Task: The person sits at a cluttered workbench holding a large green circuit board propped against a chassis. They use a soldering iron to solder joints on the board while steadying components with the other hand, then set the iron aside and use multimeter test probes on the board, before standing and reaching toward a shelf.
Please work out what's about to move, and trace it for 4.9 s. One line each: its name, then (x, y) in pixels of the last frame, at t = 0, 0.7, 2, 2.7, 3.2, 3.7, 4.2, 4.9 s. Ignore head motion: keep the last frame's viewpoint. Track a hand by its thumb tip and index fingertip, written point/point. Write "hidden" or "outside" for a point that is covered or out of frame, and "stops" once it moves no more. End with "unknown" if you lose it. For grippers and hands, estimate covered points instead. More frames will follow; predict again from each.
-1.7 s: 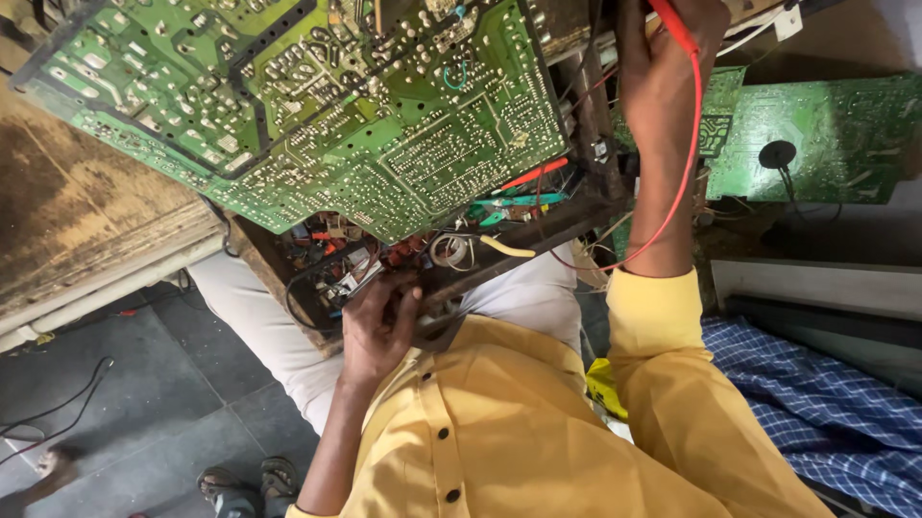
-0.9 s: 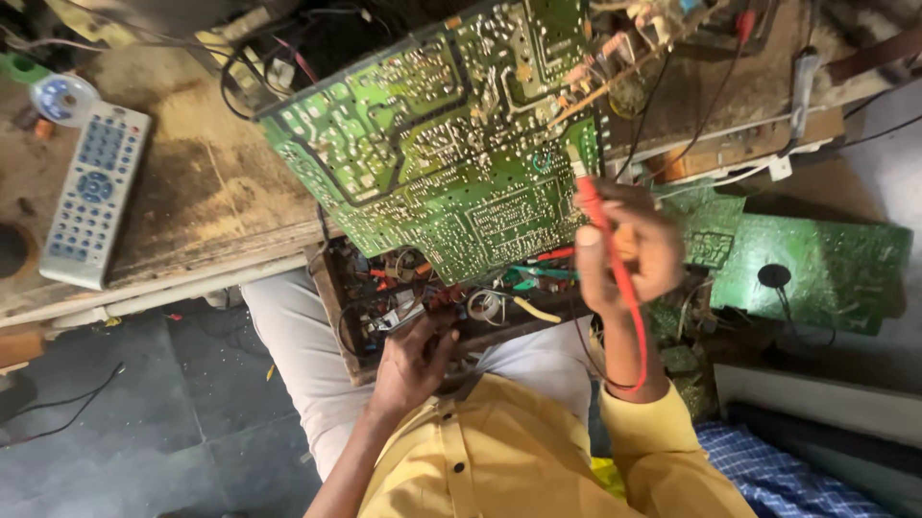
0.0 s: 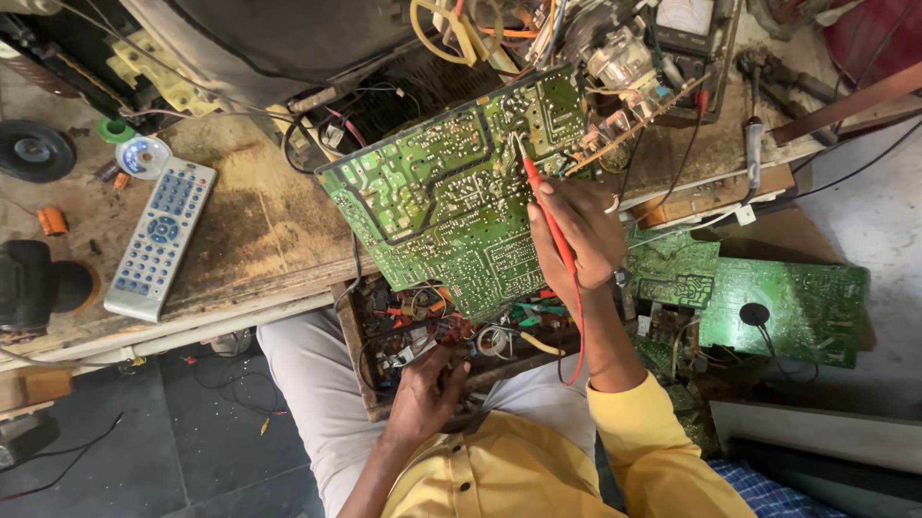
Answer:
red multimeter test probe: (543, 201) (536, 199) (518, 202) (506, 217) (486, 246) (633, 310) (536, 294) (536, 294)
soldering iron with lilac handle: (752, 138) (752, 138) (752, 138) (752, 138) (752, 138) hidden hidden (832, 220)
left hand: (463, 368)/(460, 358) (463, 364)/(461, 354) (456, 367)/(452, 357) (451, 376)/(446, 368) (435, 392)/(434, 377) (470, 361)/(466, 348) (453, 353)/(449, 341) (454, 362)/(448, 350)
right hand: (534, 200)/(542, 184) (524, 194)/(529, 180) (515, 198)/(513, 192) (505, 209)/(503, 204) (493, 237)/(488, 236) (613, 301)/(613, 284) (744, 153)/(753, 121) (901, 252)/(864, 230)

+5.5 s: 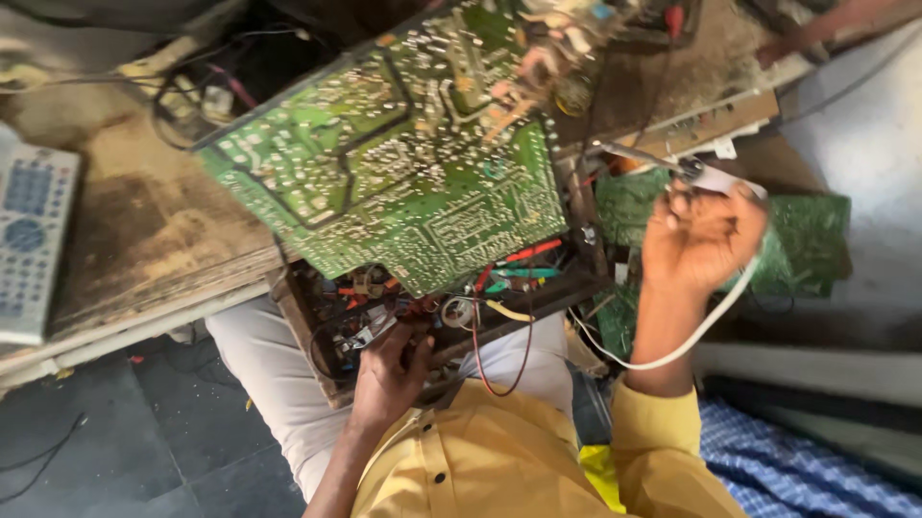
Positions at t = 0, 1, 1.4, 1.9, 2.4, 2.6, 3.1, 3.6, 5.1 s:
soldering iron with lilac handle: (709, 177) (581, 169) (584, 168) (584, 167) (584, 167) (584, 167) (586, 172) stops
left hand: (429, 340)/(422, 328) (443, 302)/(441, 293) (439, 285)/(439, 287) stops
right hand: (751, 190)/(734, 180) (582, 201)/(607, 169) (584, 200)/(610, 168) (586, 199)/(610, 168) (586, 200)/(611, 167) (586, 200)/(611, 167) (589, 204)/(614, 171) stops

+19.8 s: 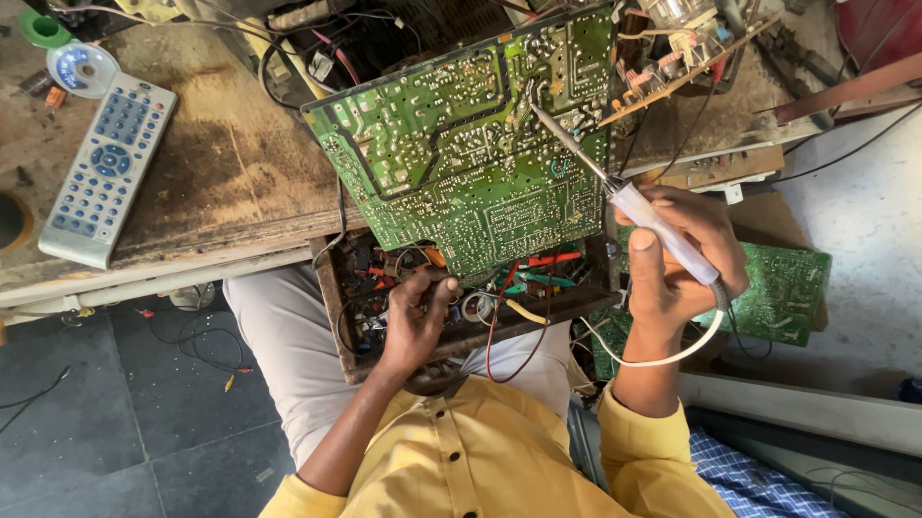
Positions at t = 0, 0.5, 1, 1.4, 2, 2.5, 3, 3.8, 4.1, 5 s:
soldering iron with lilac handle: (630, 200) (630, 202) (628, 201) (626, 202) (627, 202) (628, 202) (641, 200) (630, 172) stops
right hand: (639, 230)/(662, 204) (640, 231)/(663, 205) (636, 230)/(664, 205) (634, 232)/(660, 207) (636, 231)/(660, 207) (635, 232)/(659, 208) (648, 230)/(670, 205) (638, 203)/(661, 177) stops

